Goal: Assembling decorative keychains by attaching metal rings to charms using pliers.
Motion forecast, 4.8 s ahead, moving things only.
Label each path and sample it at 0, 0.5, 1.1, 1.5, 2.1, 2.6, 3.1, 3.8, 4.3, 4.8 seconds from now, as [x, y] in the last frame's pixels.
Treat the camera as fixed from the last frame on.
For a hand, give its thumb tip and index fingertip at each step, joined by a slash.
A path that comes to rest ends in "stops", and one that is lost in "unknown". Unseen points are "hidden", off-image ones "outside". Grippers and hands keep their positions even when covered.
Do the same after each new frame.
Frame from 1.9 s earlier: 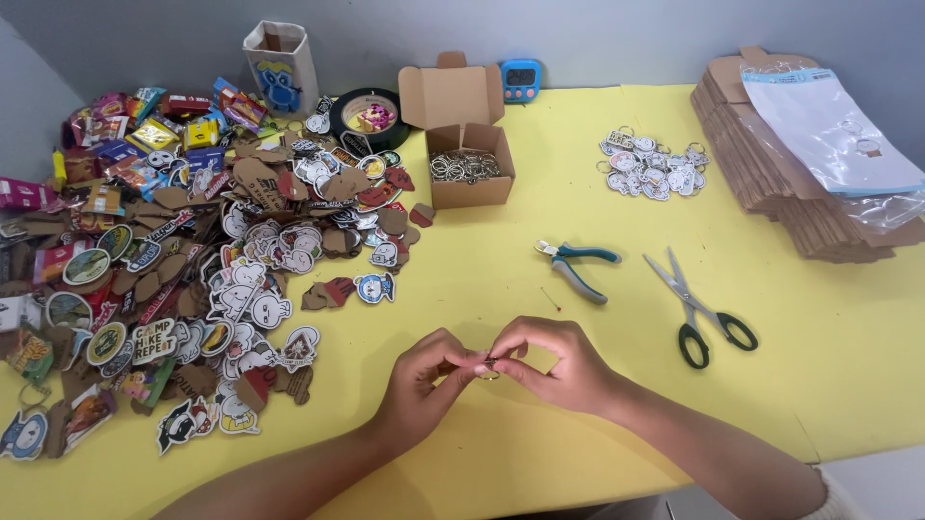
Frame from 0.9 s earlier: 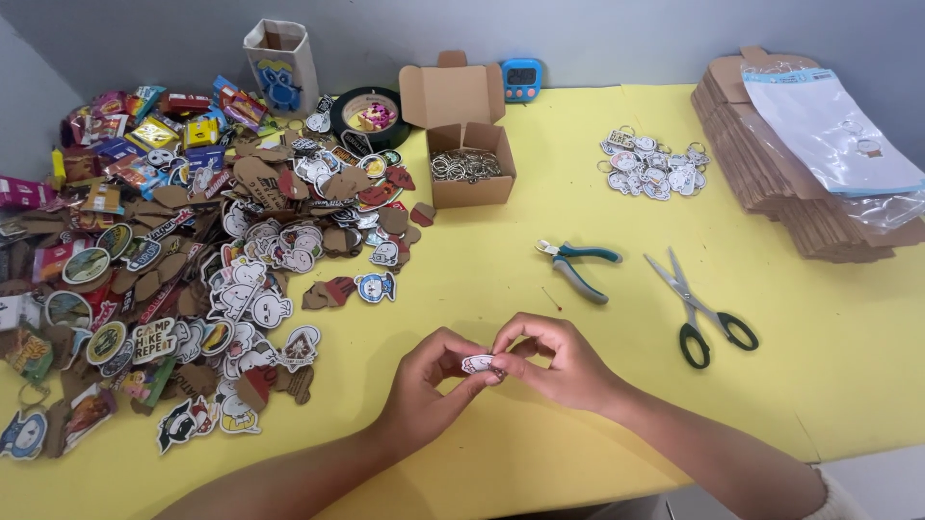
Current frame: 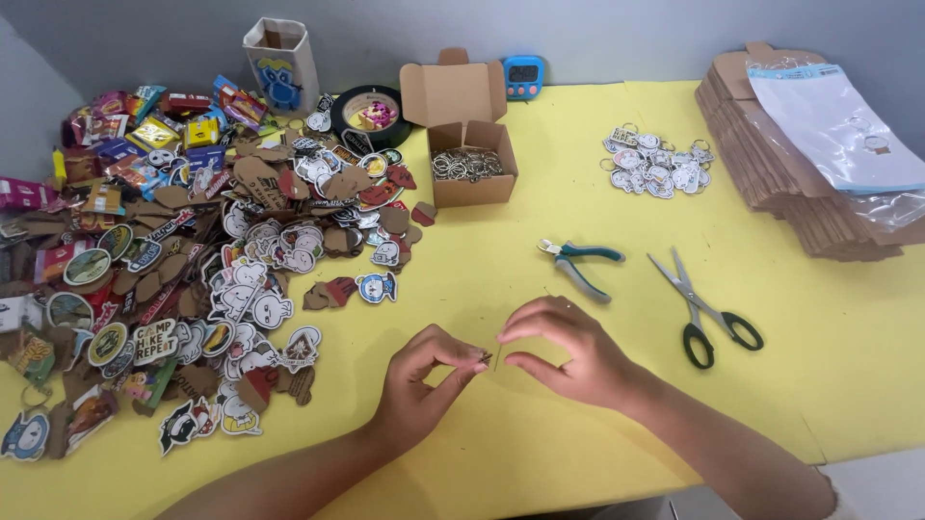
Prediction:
white cartoon charm with key ring: [478, 358] [489, 371] [488, 381] [487, 382] [476, 371] [475, 371] [460, 363] [466, 374] stops
teal-handled pliers: [572, 261] [572, 261] [572, 261] [572, 261] [572, 261] [568, 257] [529, 339] [514, 365] stops
left hand: [478, 367]/[475, 367] [487, 378]/[482, 377] [494, 389]/[486, 382] [497, 388]/[491, 382] [487, 371]/[481, 366] [481, 374]/[453, 358] [467, 369]/[425, 370] [469, 381]/[426, 379] stops
right hand: [507, 356]/[506, 336] [496, 369]/[499, 366] [505, 379]/[509, 377] [504, 379]/[509, 378] [500, 368]/[495, 360] [559, 291]/[577, 240] [525, 362]/[530, 313] [514, 404]/[509, 345] [515, 403]/[508, 347] [512, 403]/[505, 352]

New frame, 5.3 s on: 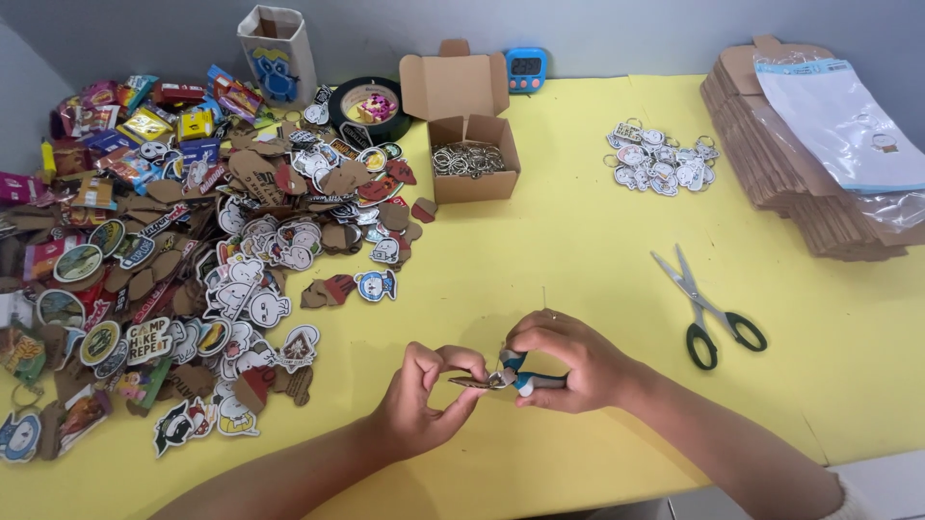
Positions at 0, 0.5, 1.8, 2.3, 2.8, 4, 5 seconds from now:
white cartoon charm with key ring: [470, 383] [463, 391] [459, 400] [458, 363] [467, 361] [626, 218] [670, 196]
teal-handled pliers: [520, 374] [519, 376] [517, 385] [557, 274] [558, 283] stops
left hand: [477, 389]/[430, 388] [467, 396]/[413, 398] [471, 402]/[418, 410] [463, 366]/[433, 356] [476, 360]/[468, 358] [474, 354]/[477, 343] [324, 260]/[327, 251]
right hand: [516, 403]/[514, 357] [515, 402]/[510, 353] [512, 413]/[509, 365] [546, 293]/[563, 256] [478, 375]/[490, 364] [642, 186]/[643, 193] [541, 373]/[530, 372]

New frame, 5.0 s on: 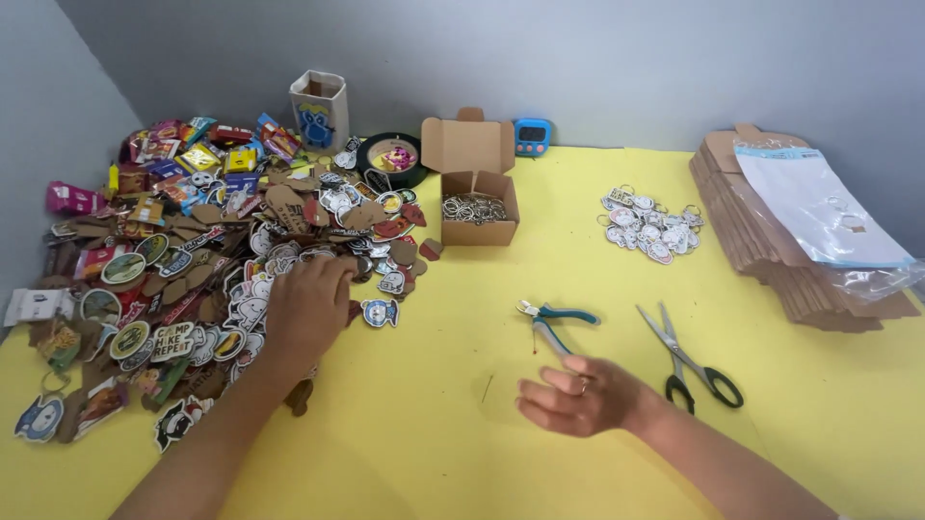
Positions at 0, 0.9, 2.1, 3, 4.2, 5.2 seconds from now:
round white cartoon charm: hidden [290, 312] [449, 333] [446, 330] [494, 334] [492, 333]
thin metal pin: [486, 387] [486, 387] hidden [485, 364] [503, 329] [503, 325]
left hand: [347, 280]/[350, 273] [292, 317]/[292, 311] [444, 338]/[456, 318] [445, 340]/[455, 309] [492, 340]/[488, 335] [495, 335]/[486, 336]
right hand: [534, 398]/[525, 396] [515, 406]/[507, 407] [500, 374]/[506, 377] [503, 367]/[493, 368] [509, 335]/[515, 337] [509, 329]/[517, 337]

